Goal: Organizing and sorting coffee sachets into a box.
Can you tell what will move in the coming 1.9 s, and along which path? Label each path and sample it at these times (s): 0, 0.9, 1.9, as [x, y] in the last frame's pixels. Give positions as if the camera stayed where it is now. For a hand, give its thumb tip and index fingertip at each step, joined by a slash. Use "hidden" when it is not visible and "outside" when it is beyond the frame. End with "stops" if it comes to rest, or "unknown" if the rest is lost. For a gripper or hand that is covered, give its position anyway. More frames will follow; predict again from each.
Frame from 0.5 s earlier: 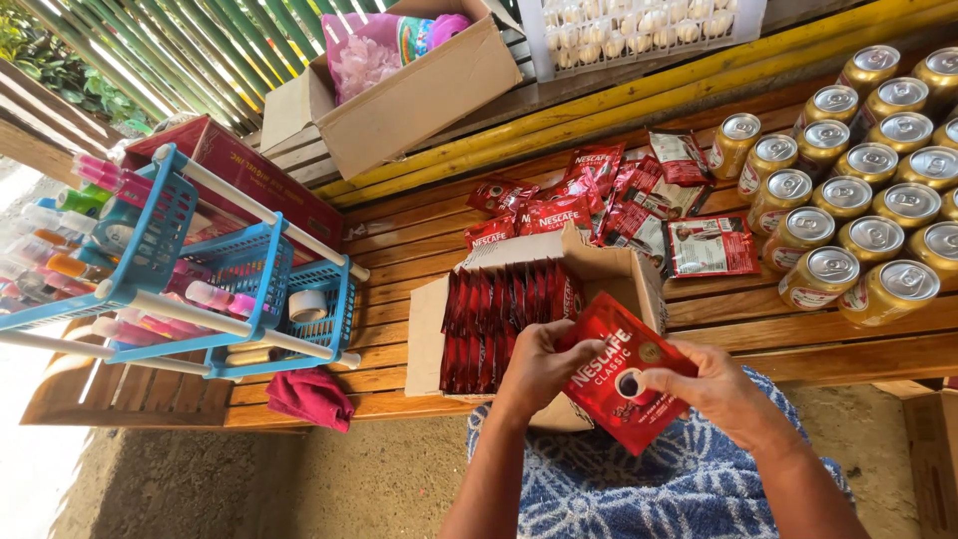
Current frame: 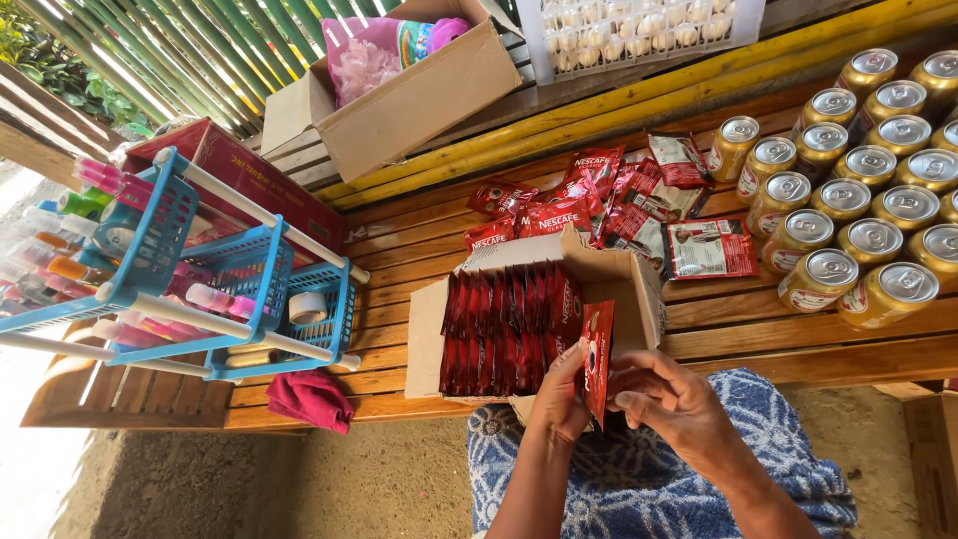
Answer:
left hand: [581, 342]/[596, 336] [569, 340]/[582, 344] [546, 337]/[559, 337]
right hand: [622, 401]/[608, 364] [667, 353]/[643, 344] [654, 361]/[641, 336]

